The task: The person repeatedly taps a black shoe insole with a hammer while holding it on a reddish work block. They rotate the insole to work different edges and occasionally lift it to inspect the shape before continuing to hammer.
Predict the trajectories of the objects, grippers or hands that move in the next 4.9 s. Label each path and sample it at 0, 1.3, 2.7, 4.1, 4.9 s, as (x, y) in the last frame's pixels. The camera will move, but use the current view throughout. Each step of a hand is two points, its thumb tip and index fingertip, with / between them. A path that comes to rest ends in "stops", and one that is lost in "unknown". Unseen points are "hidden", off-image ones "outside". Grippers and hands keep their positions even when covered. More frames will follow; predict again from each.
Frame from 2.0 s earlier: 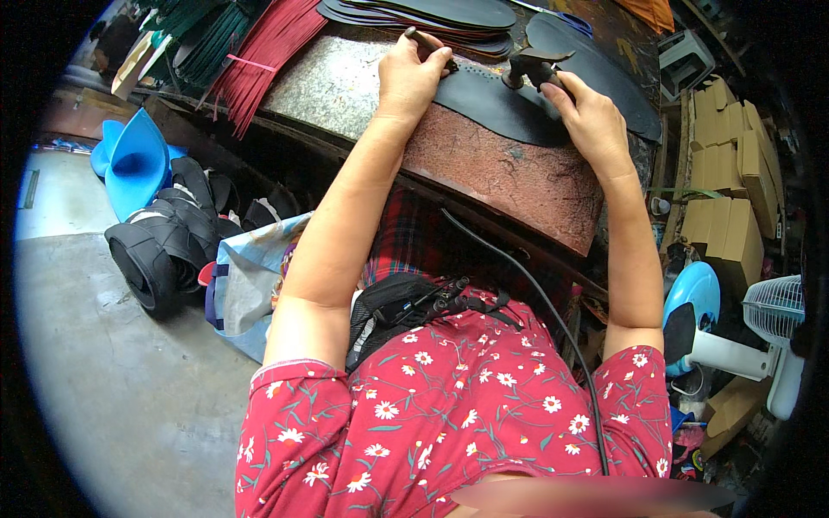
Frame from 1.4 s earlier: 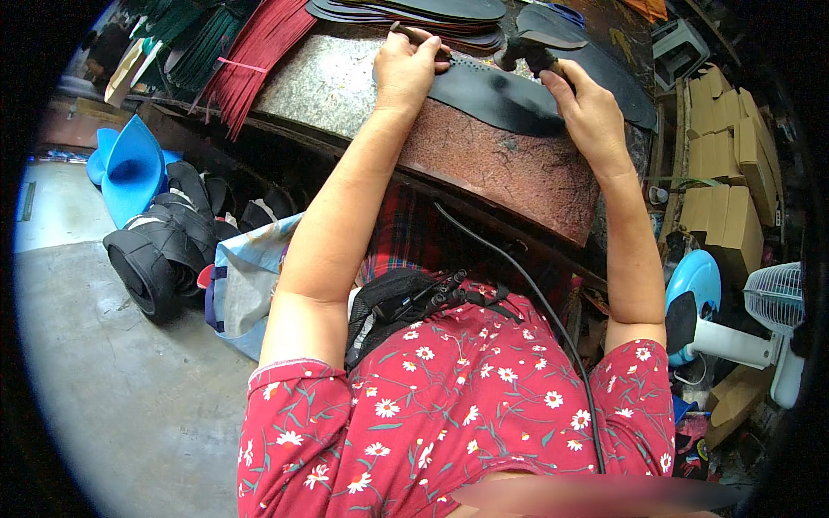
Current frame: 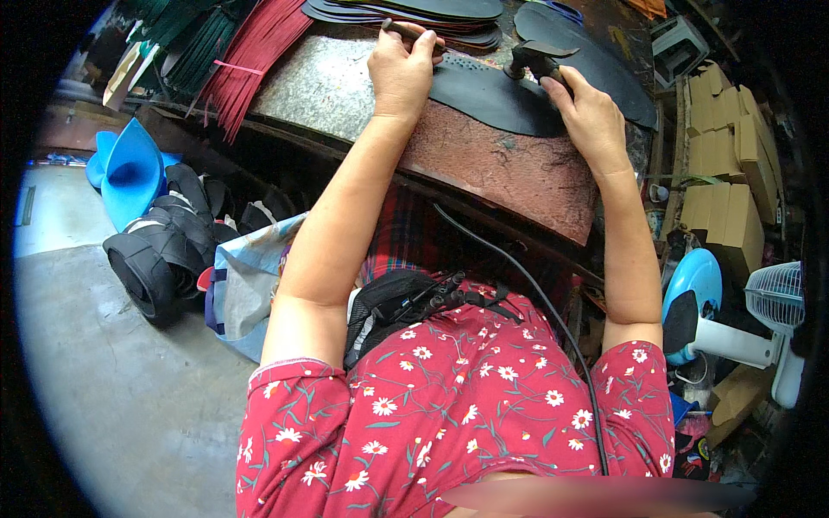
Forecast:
metal hole punch: (412, 35) (435, 40) (391, 31) (432, 49) (409, 75)
black shoe insole: (474, 92) (474, 92) (474, 92) (474, 92) outside
left hand: (435, 32)/(429, 32) (452, 38)/(447, 37) (412, 28)/(406, 28) (445, 49)/(437, 46) (421, 72)/(418, 72)
right hand: (544, 80)/(554, 74) (542, 72)/(552, 69) (544, 75)/(552, 71) (562, 148)/(577, 102) (471, 19)/outside

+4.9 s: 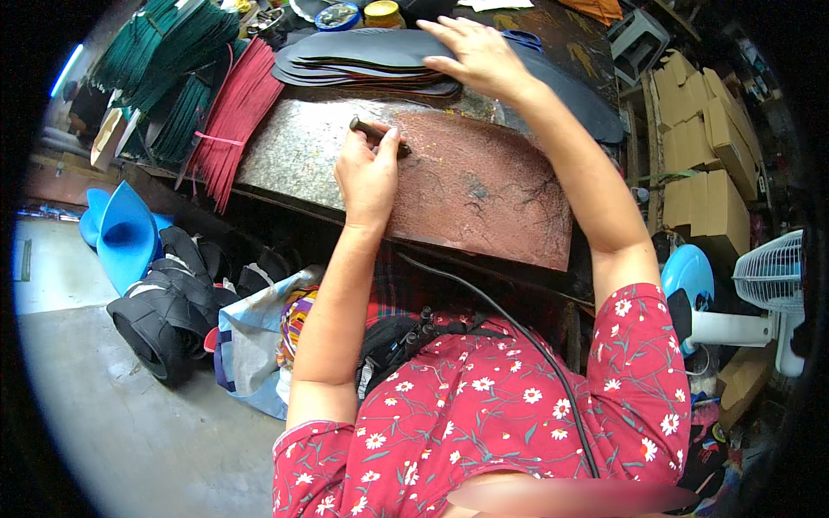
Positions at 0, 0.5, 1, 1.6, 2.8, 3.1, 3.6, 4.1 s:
claw hammer: hidden (610, 202) (610, 202) (610, 202) (523, 87) (465, 83) (491, 100) (516, 99)
metal hole punch: (380, 135) (350, 132) (329, 143) (374, 123) (378, 100) (415, 90) (393, 95) (385, 94)
black shoe insole: (567, 88) (545, 83) (426, 138) (434, 145) (437, 161) stops
left hand: (390, 130)/(388, 131) (364, 122)/(364, 121) (343, 126)/(336, 129) (390, 118)/(385, 117) (396, 96)/(386, 95) (422, 102)/(410, 94) (408, 95)/(399, 93) (406, 89)/(402, 90)
right hand: (432, 66)/(429, 29) (573, 121)/(580, 85) (474, 174)/(467, 130) (465, 179)/(454, 137) (538, 117)/(541, 91) (483, 89)/(487, 62) (502, 116)/(507, 92) (522, 115)/(529, 92)

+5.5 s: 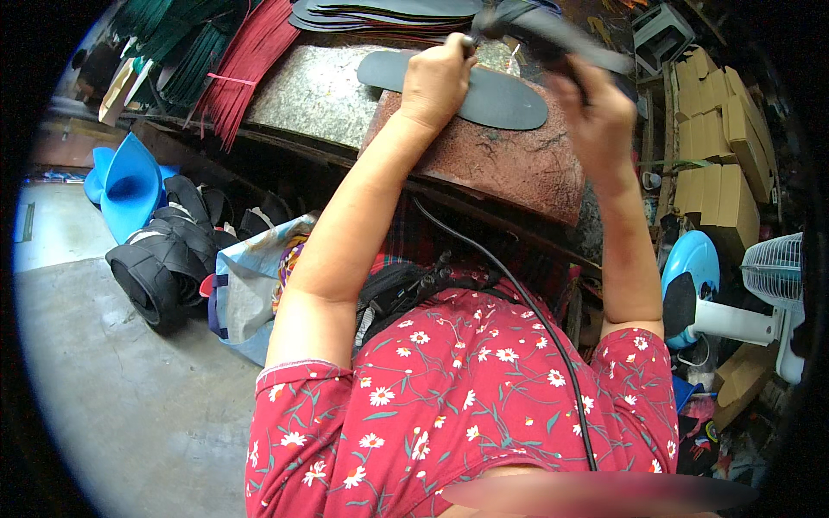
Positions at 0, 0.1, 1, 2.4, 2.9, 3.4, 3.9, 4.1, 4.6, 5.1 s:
claw hammer: (551, 44) (545, 59) (539, 76) (503, 34) (501, 35) (507, 33) (542, 27) (535, 55) outside (534, 20)
metal hole punch: (466, 47) (459, 44) (354, 35) (431, 38) (445, 41) (454, 43) (455, 43) (407, 33) (397, 43) (397, 42)
left hand: (471, 56)/(459, 48) (466, 52)/(456, 47) (377, 25)/(373, 25) (437, 47)/(428, 42) (447, 47)/(435, 40) (459, 49)/(446, 42) (465, 52)/(452, 42) (428, 33)/(425, 33) (417, 43)/(406, 38) (414, 38)/(410, 38)
right hand: (558, 75)/(570, 49) (545, 77)/(556, 56) (545, 96)/(554, 79) (505, 56)/(517, 33) (512, 58)/(521, 36) (526, 62)/(540, 36) (542, 55)/(551, 28) (542, 74)/(552, 59) (545, 45)/(549, 18) (547, 50)/(552, 27)

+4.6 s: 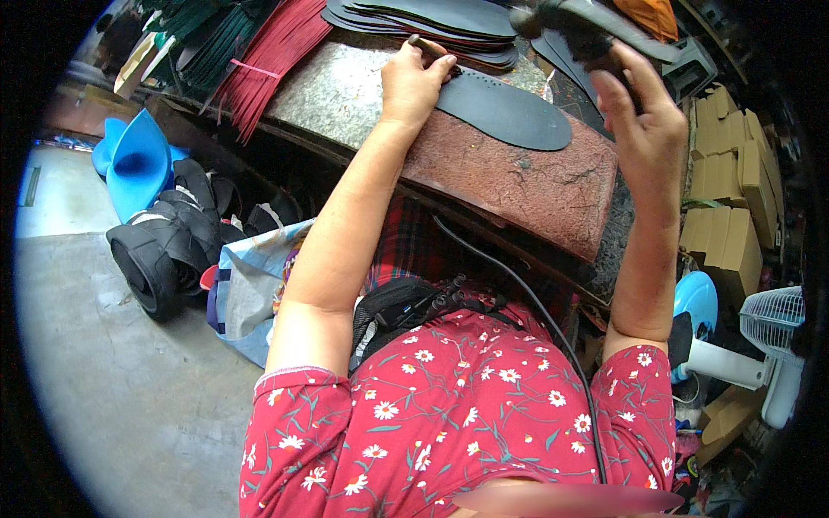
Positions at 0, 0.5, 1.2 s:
claw hammer: (591, 39) (584, 57) (622, 55)
metal hole punch: (433, 53) (433, 52) (455, 56)
left hand: (453, 56)/(442, 49) (451, 50)/(447, 51) (470, 58)/(465, 57)
right hand: (592, 84)/(598, 56) (590, 88)/(597, 63) (612, 92)/(620, 65)

